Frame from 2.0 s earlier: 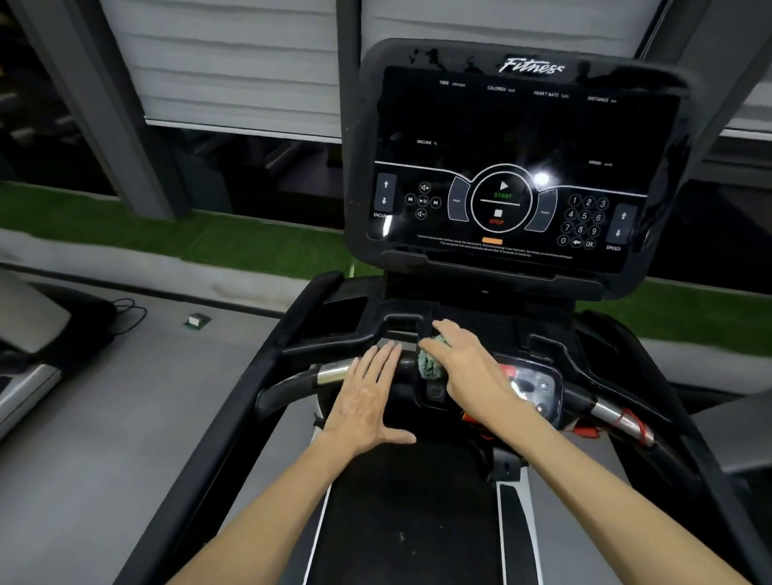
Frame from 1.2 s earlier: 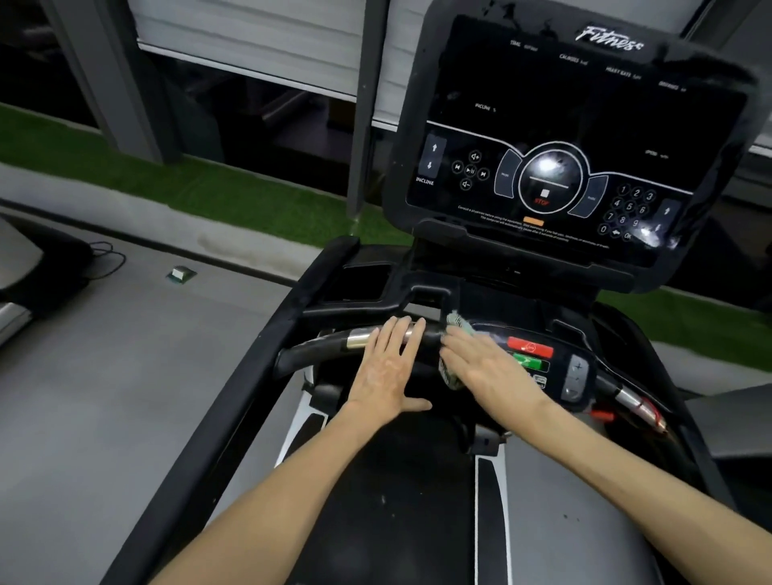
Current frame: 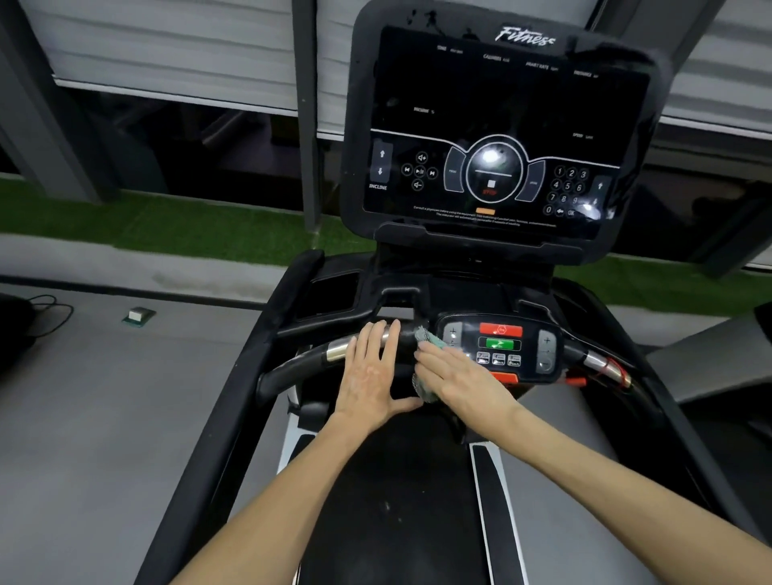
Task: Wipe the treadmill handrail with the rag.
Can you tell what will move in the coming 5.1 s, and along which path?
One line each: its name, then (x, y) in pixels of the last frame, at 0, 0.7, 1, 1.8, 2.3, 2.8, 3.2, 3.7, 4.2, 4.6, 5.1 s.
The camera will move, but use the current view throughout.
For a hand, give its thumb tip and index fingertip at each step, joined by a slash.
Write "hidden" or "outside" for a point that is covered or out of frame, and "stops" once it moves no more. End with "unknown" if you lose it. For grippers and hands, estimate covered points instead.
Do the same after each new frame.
green cleaning rag: (427, 358) (508, 328) (553, 334) (546, 352) (544, 383) (531, 382) (439, 343) (430, 330) (526, 312) (556, 267) (527, 276)
left hand: (422, 398)/(393, 322) (432, 350)/(394, 313) (463, 324)/(445, 298) (464, 322)/(443, 304) (464, 325)/(444, 303) (443, 321)/(444, 302) (420, 332)/(422, 317) (412, 327)/(418, 330) (414, 314)/(418, 331) (448, 236)/(445, 222) (453, 197)/(452, 172)
right hand: (453, 402)/(427, 369) (547, 352)/(513, 313) (579, 358)/(556, 317) (563, 380)/(560, 333) (557, 415)/(564, 367) (545, 428)/(556, 371) (435, 409)/(423, 352) (460, 346)/(436, 311) (557, 330)/(524, 297) (572, 264)/(546, 255) (528, 263)/(511, 267)

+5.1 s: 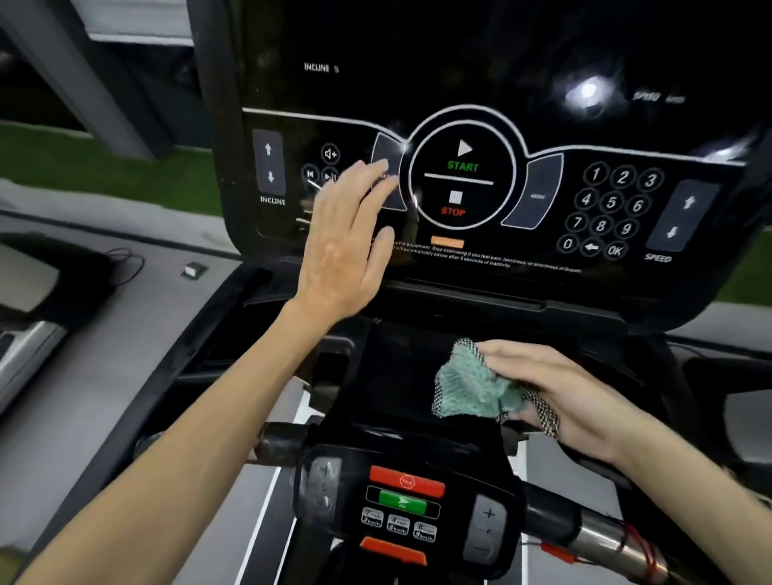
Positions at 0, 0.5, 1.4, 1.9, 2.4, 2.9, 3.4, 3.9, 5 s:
green cleaning rag: (479, 386) hidden hidden hidden hidden (399, 451) (528, 489) (472, 377) (224, 393)

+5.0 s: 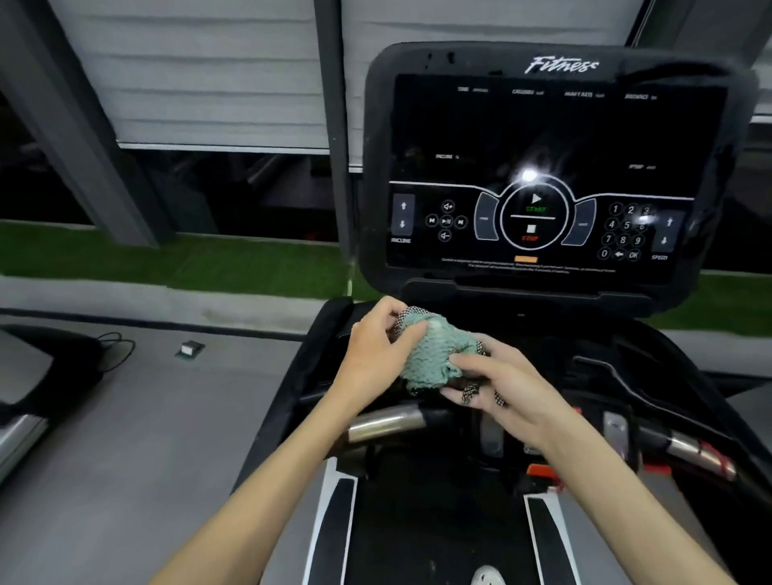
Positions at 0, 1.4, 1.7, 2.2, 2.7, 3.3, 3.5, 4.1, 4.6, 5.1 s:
green cleaning rag: (434, 351) (378, 445) (365, 431) (290, 417) (289, 364) (324, 436) (344, 436) (388, 421) (389, 419) (455, 406)
left hand: (425, 321)/(418, 322) (348, 450)/(351, 406) (363, 433)/(357, 364) (298, 421)/(302, 376) (268, 361)/(280, 343) (323, 445)/(325, 408) (334, 447)/(336, 415) (390, 429)/(384, 401) (376, 423)/(379, 400) (446, 414)/(446, 390)
right hand: (448, 360)/(439, 341) (376, 427)/(373, 372) (353, 402)/(343, 353) (312, 380)/(323, 367) (302, 351)/(297, 348) (332, 459)/(328, 447) (416, 400)/(421, 389) (509, 376)/(503, 383) (508, 375)/(506, 390) (511, 376)/(507, 393)

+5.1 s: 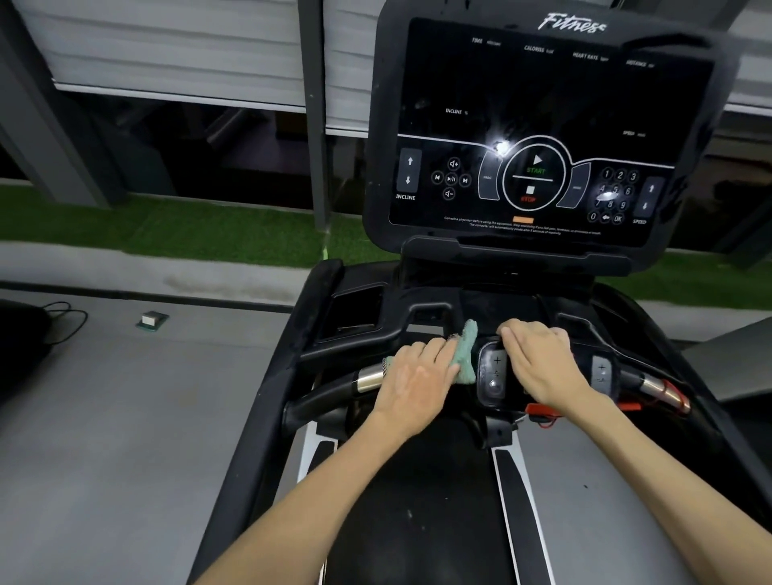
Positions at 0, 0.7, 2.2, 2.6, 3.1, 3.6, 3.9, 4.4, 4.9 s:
green cleaning rag: (458, 356) (461, 350) (457, 361) (462, 343) (456, 359) (442, 365) (357, 382) (365, 381) (445, 363)
left hand: (451, 363)/(449, 342) (456, 363)/(449, 351) (442, 377)/(443, 345) (449, 344)/(445, 345) (451, 365)/(443, 345) (430, 378)/(425, 345) (347, 402)/(343, 371) (355, 393)/(358, 363) (429, 370)/(432, 339)
right hand: (512, 327)/(506, 344) (511, 331)/(510, 351) (511, 328)/(511, 350) (509, 327)/(511, 350) (512, 327)/(514, 352) (513, 329)/(518, 353) (510, 328)/(509, 347) stops

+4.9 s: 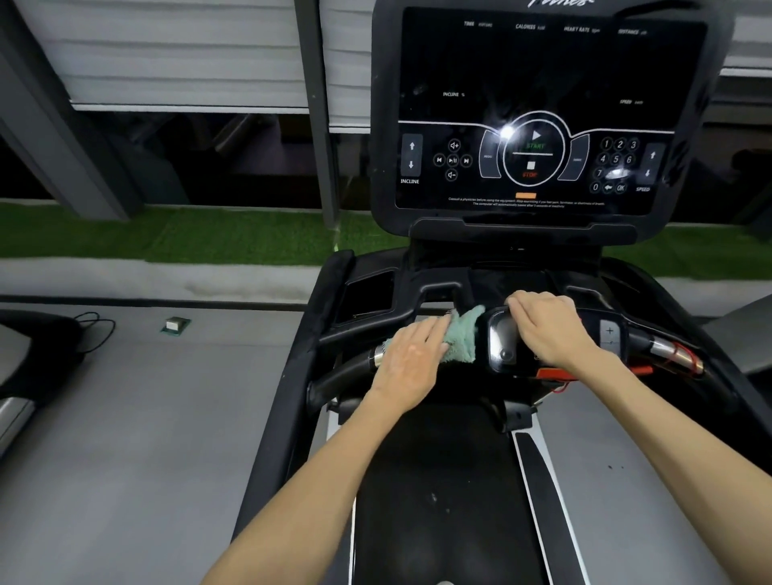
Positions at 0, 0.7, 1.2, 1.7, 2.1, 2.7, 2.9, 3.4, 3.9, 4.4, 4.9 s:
green cleaning rag: (457, 335) (354, 371) (332, 389) (349, 367) (357, 364) (387, 356) (400, 350) (430, 336) (553, 308) (586, 318) (576, 338)
left hand: (442, 343)/(444, 314) (355, 397)/(345, 356) (352, 406)/(319, 356) (318, 327)/(311, 303) (327, 323)/(322, 303) (326, 324)/(322, 302) (327, 323)/(323, 303) (327, 324)/(324, 303) (431, 296)/(430, 275) (472, 287)/(470, 275) (467, 288)/(475, 280)
right hand: (522, 299)/(521, 316) (518, 299)/(517, 312) (329, 384)/(321, 364) (308, 395)/(321, 367) (340, 398)/(326, 365) (388, 368)/(375, 342) (359, 366)/(372, 352) (423, 335)/(426, 331) (538, 309)/(541, 288) (564, 323)/(556, 299) (582, 363)/(564, 329)

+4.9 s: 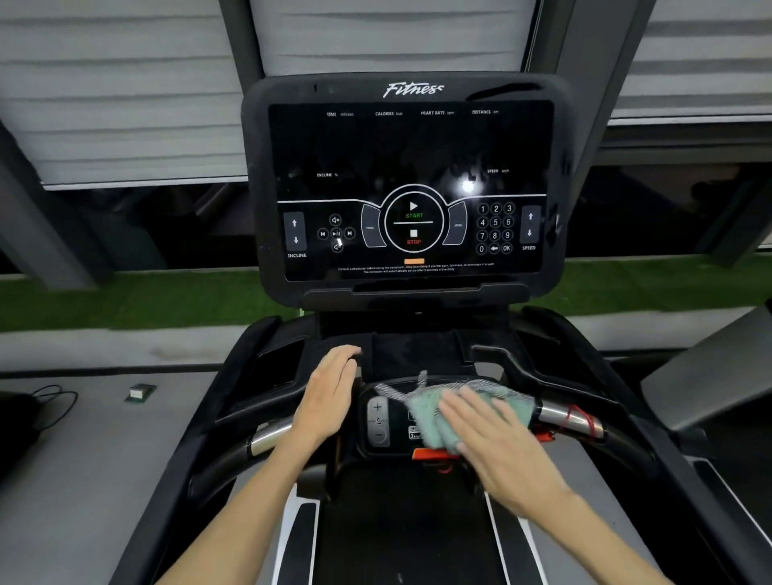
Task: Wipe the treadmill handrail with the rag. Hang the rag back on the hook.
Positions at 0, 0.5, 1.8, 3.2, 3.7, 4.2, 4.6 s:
green cleaning rag: (456, 410) (397, 389) (447, 290) hidden hidden hidden hidden
left hand: (349, 361)/(362, 351) (346, 359)/(361, 354) (438, 286)/(440, 285) unknown
right hand: (461, 438)/(444, 400) (370, 427)/(353, 386) (465, 247)/(427, 259) unknown

